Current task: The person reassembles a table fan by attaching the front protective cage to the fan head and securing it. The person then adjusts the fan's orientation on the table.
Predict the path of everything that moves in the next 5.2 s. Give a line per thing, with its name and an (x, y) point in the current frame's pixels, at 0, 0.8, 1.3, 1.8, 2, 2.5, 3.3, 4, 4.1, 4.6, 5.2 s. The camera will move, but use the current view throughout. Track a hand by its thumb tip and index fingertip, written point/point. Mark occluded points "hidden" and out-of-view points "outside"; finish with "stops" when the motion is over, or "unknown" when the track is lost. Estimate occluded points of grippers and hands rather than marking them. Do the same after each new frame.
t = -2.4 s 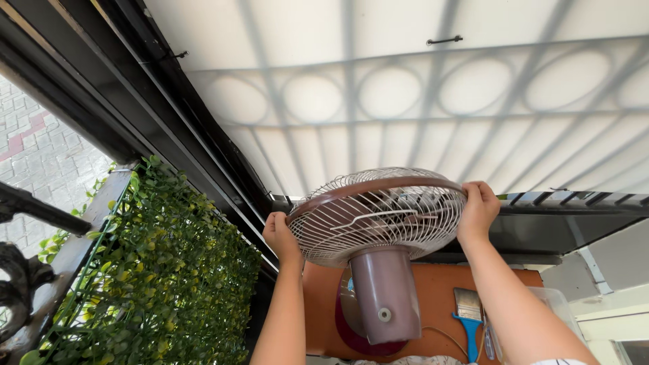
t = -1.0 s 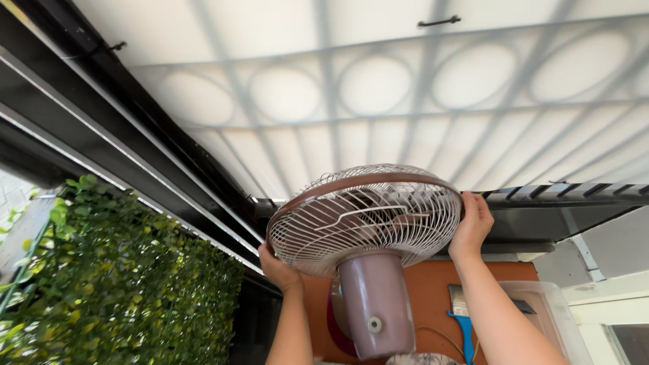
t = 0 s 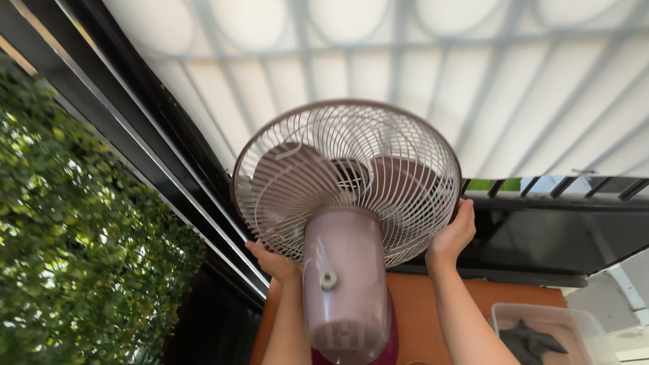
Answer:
mauve table fan: (345, 238) (352, 240) (355, 237) (357, 229) (358, 224) (358, 237) (357, 230) (357, 225) (355, 227) (354, 230) (351, 236)
round wire front fan cage: (347, 180) (353, 178) (355, 173) (356, 165) (356, 162) (357, 176) (364, 180) (350, 170) (348, 174) (353, 177) (347, 185)
left hand: (248, 244)/(273, 231) (258, 244)/(264, 236) (283, 252)/(285, 250) (288, 247)/(293, 248) (290, 246)/(293, 249) (261, 253)/(289, 247) (272, 239)/(280, 227) (255, 235)/(260, 221) (252, 235)/(257, 220) (242, 224)/(250, 207) (232, 221)/(252, 211)
right hand: (470, 204)/(447, 198) (462, 212)/(446, 207) (457, 228)/(438, 220) (442, 241)/(431, 230) (431, 243)/(439, 238) (444, 237)/(428, 228) (463, 239)/(448, 225) (450, 203)/(437, 196) (449, 201)/(437, 193) (468, 198)/(443, 187) (465, 193)/(438, 182)

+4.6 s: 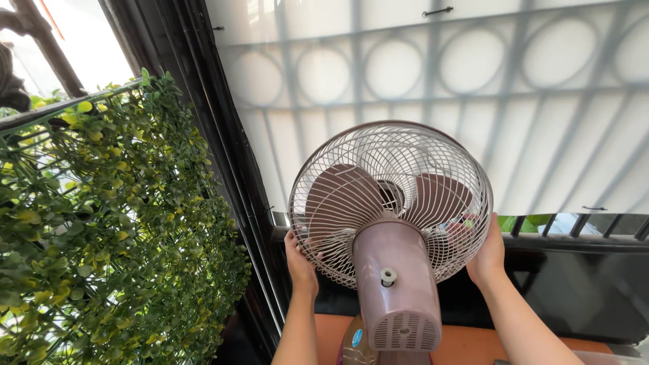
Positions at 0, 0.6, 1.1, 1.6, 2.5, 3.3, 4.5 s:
left hand: (293, 239)/(299, 226) (284, 236)/(300, 230) (284, 226)/(301, 221) (287, 220)/(300, 213) (275, 225)/(288, 221) (287, 227)/(294, 228) (345, 234)/(294, 215)
right hand: (493, 216)/(469, 209) (490, 210)/(465, 203) (495, 202)/(473, 198) (496, 211)/(479, 208) (503, 186)/(471, 196) (502, 182)/(476, 187) (500, 188)/(488, 199)

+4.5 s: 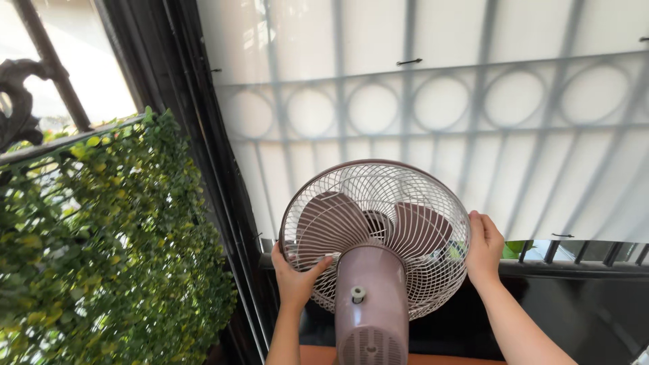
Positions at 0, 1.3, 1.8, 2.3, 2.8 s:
left hand: (330, 259)/(280, 240) (328, 259)/(282, 241) (327, 263)/(281, 242) (329, 263)/(284, 245) (321, 305)/(318, 291)
right hand: (475, 214)/(465, 224) (475, 206)/(467, 219) (476, 247)/(464, 246) (478, 249)/(465, 252) (452, 288)/(441, 281)

